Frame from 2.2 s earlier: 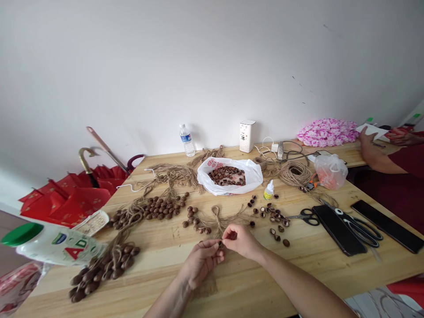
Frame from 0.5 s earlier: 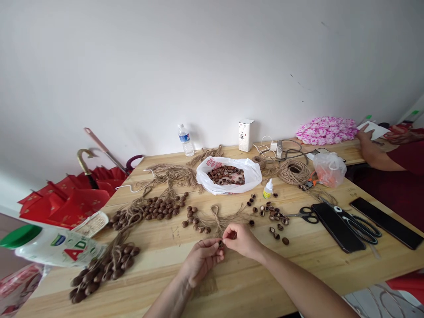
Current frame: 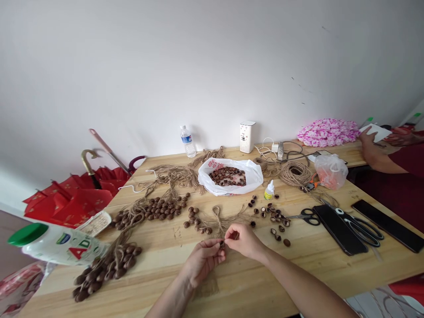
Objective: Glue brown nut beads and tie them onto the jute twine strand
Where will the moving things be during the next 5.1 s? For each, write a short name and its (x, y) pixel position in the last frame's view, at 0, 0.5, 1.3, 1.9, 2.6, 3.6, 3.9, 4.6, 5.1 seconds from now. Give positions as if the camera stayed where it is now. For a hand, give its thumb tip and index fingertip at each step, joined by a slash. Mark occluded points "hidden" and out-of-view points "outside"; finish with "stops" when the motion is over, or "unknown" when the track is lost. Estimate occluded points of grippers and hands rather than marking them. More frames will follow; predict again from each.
brown nut shell half: hidden hidden hidden hidden hidden (256, 236) (228, 239) (228, 239) (224, 240)
left hand: (222, 246)/(224, 242) (222, 245)/(223, 241) (222, 245)/(224, 241) (221, 244)/(223, 240) (220, 244)/(222, 239) (219, 240)/(221, 235) (218, 238)/(220, 233) (218, 237)/(220, 233) (222, 238)/(226, 235)
right hand: (227, 240)/(225, 241) (228, 240)/(224, 243) (228, 240)/(225, 246) (234, 227)/(235, 237) (292, 223)/(289, 227) (259, 237)/(254, 237) (232, 242)/(227, 240) (232, 242)/(225, 238) (229, 243)/(220, 239)

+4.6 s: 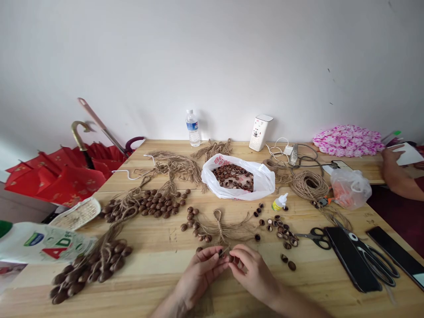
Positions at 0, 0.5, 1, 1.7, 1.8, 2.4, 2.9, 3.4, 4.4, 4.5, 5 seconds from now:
left hand: (219, 255)/(223, 249) (225, 258)/(229, 253) (225, 261)/(229, 253) (224, 261)/(226, 250) (224, 260)/(227, 250) (225, 260)/(228, 251) (226, 259)/(229, 253) (225, 260)/(229, 252) (226, 261)/(228, 256) (226, 261)/(228, 255) (216, 249)/(222, 250)
right hand: (235, 262)/(228, 256) (231, 263)/(222, 258) (229, 263)/(221, 261) (226, 262)/(226, 257) (226, 263)/(226, 257) (226, 259)/(227, 261) (225, 259)/(227, 264) (226, 258)/(228, 262) (227, 263)/(227, 266) (227, 262)/(227, 266) (235, 256)/(229, 259)

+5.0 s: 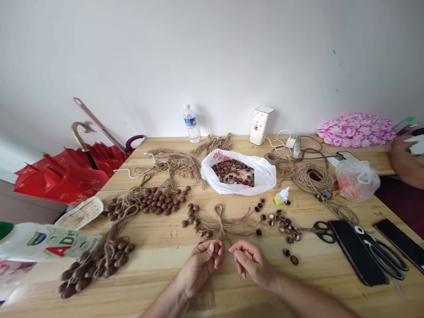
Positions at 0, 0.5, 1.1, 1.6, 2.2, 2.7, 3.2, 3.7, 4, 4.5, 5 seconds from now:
left hand: (216, 245)/(222, 245) (217, 247)/(223, 248) (217, 245)/(221, 244) (214, 243)/(219, 243) (223, 250)/(223, 249) (224, 251)/(223, 251) (224, 251)/(223, 251) (224, 252)/(223, 251) (220, 247)/(222, 251) stops
right hand: (235, 252)/(230, 254) (233, 259)/(228, 260) (232, 261)/(228, 261) (231, 262)/(228, 263) (228, 257)/(228, 258) (230, 256)/(229, 260) (229, 257)/(229, 260) (231, 257)/(230, 260) (231, 257)/(231, 261) (231, 255)/(230, 254) (230, 254)/(228, 259)

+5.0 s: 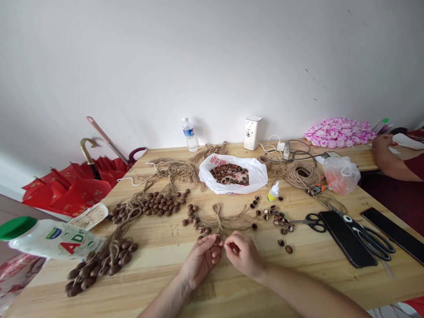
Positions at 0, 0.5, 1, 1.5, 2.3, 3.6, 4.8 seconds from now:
left hand: (216, 236)/(219, 239) (216, 236)/(220, 239) (216, 236)/(220, 239) (216, 238)/(221, 235) (215, 236)/(221, 236) (215, 236)/(222, 238) (224, 246)/(223, 236)
right hand: (228, 245)/(226, 249) (227, 246)/(226, 250) (237, 233)/(235, 231) (227, 247)/(223, 246) (226, 244)/(224, 247) (229, 244)/(225, 248) (234, 235)/(231, 235)

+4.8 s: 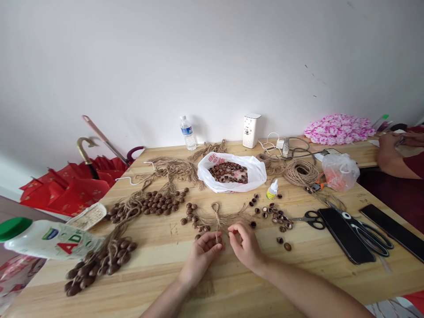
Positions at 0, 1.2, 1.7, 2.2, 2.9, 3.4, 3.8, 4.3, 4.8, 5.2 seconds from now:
left hand: (222, 245)/(221, 235) (216, 238)/(220, 238) (216, 238)/(220, 238) (215, 238)/(219, 238) (216, 238)/(219, 238) (217, 239)/(220, 239) (217, 239)/(220, 238) (216, 238)/(219, 237) (221, 243)/(221, 232) (223, 250)/(224, 232)

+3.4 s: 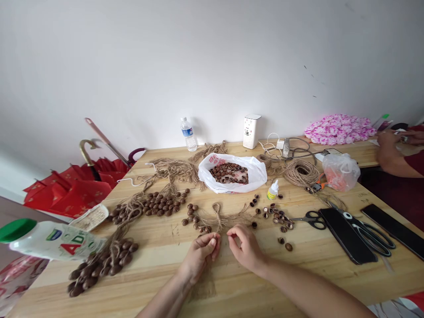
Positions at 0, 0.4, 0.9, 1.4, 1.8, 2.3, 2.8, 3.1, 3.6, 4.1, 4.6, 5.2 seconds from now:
brown nut bead: (217, 238) (217, 239) (217, 238) (219, 240) (222, 243) (222, 246) hidden hidden hidden hidden (231, 251) (222, 255)
left hand: (218, 239)/(221, 239) (218, 239)/(221, 238) (217, 238)/(221, 237) (222, 244)/(223, 233) (224, 250)/(226, 233) (226, 249)/(227, 231) (224, 236)/(226, 229) (222, 234)/(226, 229) (218, 233)/(222, 229) (206, 239)/(209, 237) (186, 246)/(193, 245) (170, 238)/(204, 238)
right hand: (232, 236)/(228, 238) (232, 236)/(228, 238) (232, 237)/(228, 238) (232, 237)/(228, 238) (233, 235)/(229, 236) (233, 233)/(230, 235) (185, 312)/(188, 303) outside (205, 281)/(206, 246) (223, 248)/(223, 246) (246, 232)/(243, 238) (228, 255)/(228, 258)

